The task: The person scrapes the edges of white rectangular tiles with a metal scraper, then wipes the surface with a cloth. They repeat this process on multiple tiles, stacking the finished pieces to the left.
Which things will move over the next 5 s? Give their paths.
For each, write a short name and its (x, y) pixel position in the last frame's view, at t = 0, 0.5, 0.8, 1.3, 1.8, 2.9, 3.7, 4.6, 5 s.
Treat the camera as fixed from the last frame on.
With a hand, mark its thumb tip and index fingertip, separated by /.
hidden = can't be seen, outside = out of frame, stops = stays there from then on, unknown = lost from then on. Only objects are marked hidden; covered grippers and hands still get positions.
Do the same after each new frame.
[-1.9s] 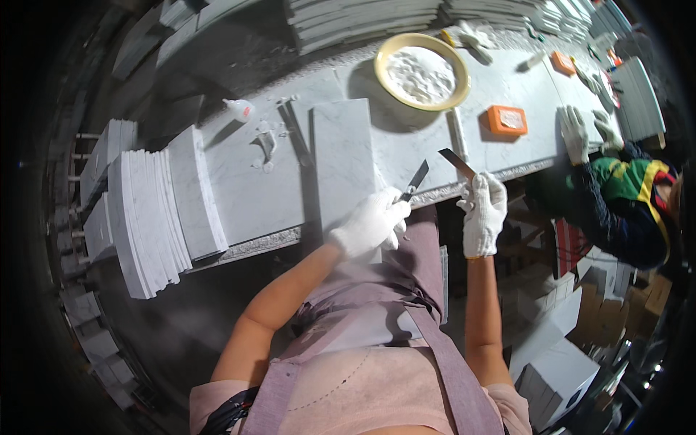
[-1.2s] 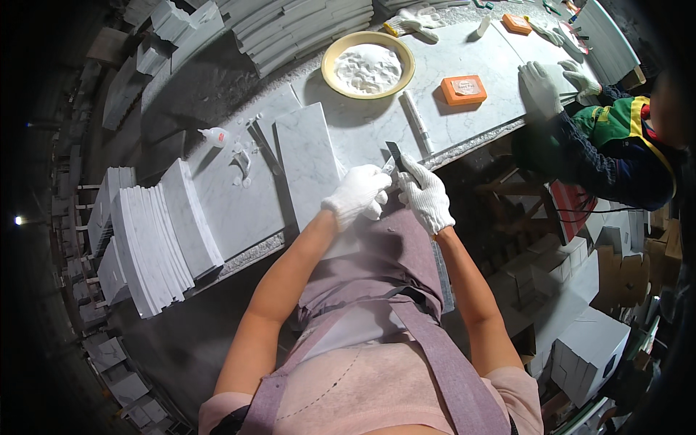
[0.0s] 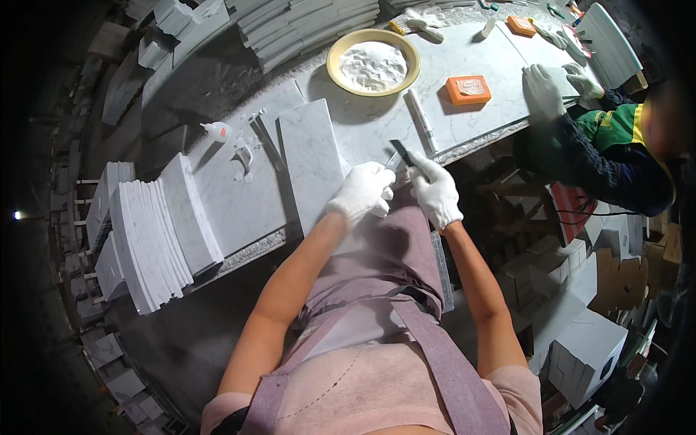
short metal scraper blade: (393, 162) (390, 166) (391, 166) (397, 157) (397, 163) (389, 163) (358, 96) (336, 76) (336, 76)
long dark metal scraper: (403, 153) (392, 155) (395, 153) (395, 155) (386, 166) (409, 165) (422, 181) (431, 197) (417, 168)
left hand: (394, 165)/(393, 183) (393, 170)/(393, 181) (391, 174)/(392, 183) (385, 168)/(387, 169) (374, 176)/(380, 165) (374, 173)/(376, 164) (345, 104)/(336, 107) (395, 249)/(399, 214) (338, 183)/(328, 157)
right hand: (411, 173)/(407, 152) (400, 176)/(399, 156) (400, 173)/(398, 155) (407, 175)/(408, 156) (407, 183)/(402, 164) (415, 187)/(418, 169) (427, 200)/(436, 180) (434, 218)/(444, 195) (427, 189)/(431, 169)

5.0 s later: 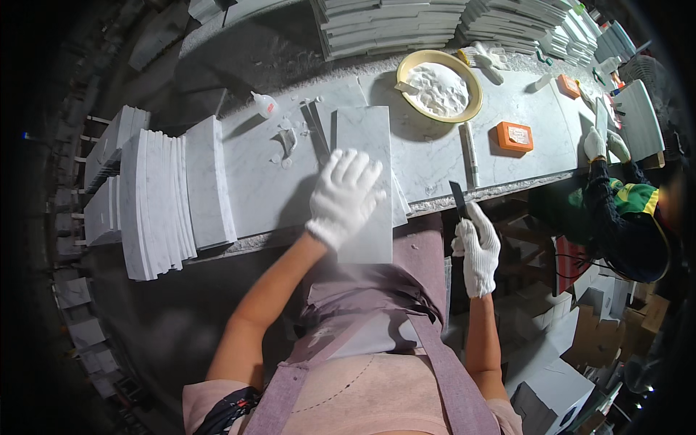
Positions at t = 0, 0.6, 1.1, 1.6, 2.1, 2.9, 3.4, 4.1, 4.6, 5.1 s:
long dark metal scraper: (459, 198) (462, 109) (386, 136) (368, 144) (380, 119) (419, 119) (445, 101) (453, 108) stops
small white cloth: (287, 142) (287, 142) (287, 142) (287, 142) (287, 142) (287, 142) (287, 142) (364, 131) (372, 143) (383, 118)
left hand: (382, 193)/(379, 165) (383, 177)/(375, 153) (382, 219)/(379, 194) (376, 228)/(376, 206) (378, 226)/(378, 203) (375, 224)/(376, 204) (309, 166)/(294, 147) (356, 143)/(360, 142) (362, 150)/(365, 149) (372, 133)/(372, 133)
right hand: (464, 220)/(470, 202) (478, 121)/(476, 109) (403, 146)/(400, 133) (391, 156)/(380, 142) (400, 132)/(393, 119) (436, 138)/(431, 121) (458, 108)/(457, 100) (406, 243)/(400, 222) (419, 255)/(414, 235) (414, 252)/(412, 239)

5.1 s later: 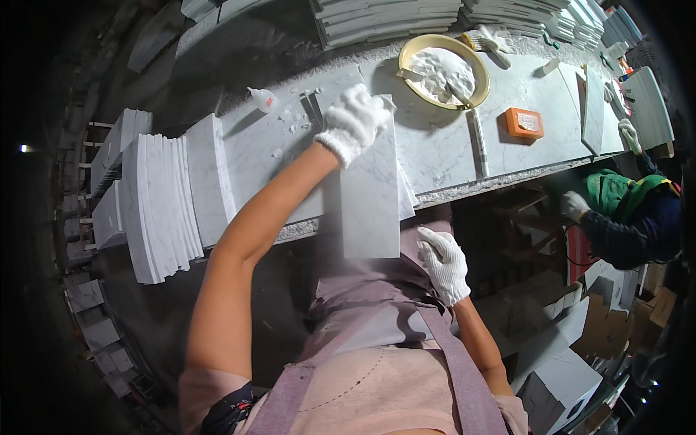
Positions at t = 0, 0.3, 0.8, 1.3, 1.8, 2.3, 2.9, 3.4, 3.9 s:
small white cloth: (386, 107) (391, 109) (359, 207) (354, 165) (340, 110) (372, 97) (358, 185) (285, 133) (282, 137)
left hand: (376, 123)/(376, 123) (380, 121)/(382, 122) (349, 210)/(352, 212) (335, 157)/(344, 152) (334, 124)/(337, 115) (369, 101)/(362, 102) (352, 180)/(351, 179) (297, 158)/(289, 159) (338, 217)/(324, 199)
right hand: (422, 245)/(421, 231) (423, 246)/(422, 232) (426, 256)/(425, 243) (418, 245)/(418, 233) (416, 236)/(416, 227) (415, 234)/(416, 226) (415, 235)/(415, 226) (403, 234)/(388, 237) (381, 238)/(373, 238)

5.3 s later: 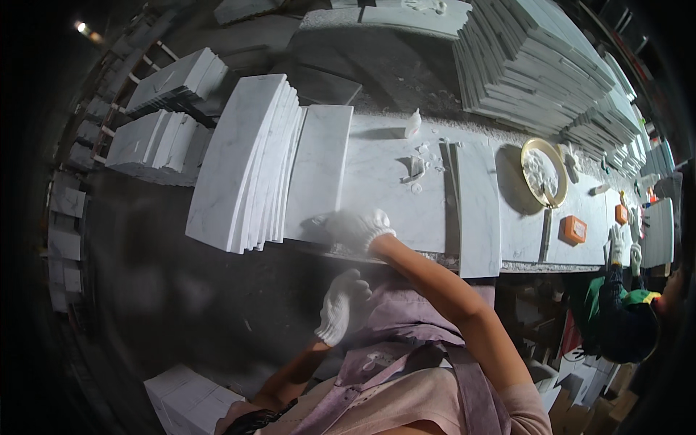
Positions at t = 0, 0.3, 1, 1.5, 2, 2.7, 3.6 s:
left hand: (345, 286)/(357, 276) (363, 291)/(366, 284) (481, 286)/(495, 256) (485, 167)/(483, 139) (466, 318)/(485, 294) (458, 274)/(468, 258) (462, 298)/(464, 272)
right hand: (319, 226)/(327, 226) (349, 249)/(357, 250) (474, 314)/(466, 316) (489, 302)/(476, 309) (481, 306)/(471, 311) (501, 296)/(489, 297) (475, 283)/(477, 271)

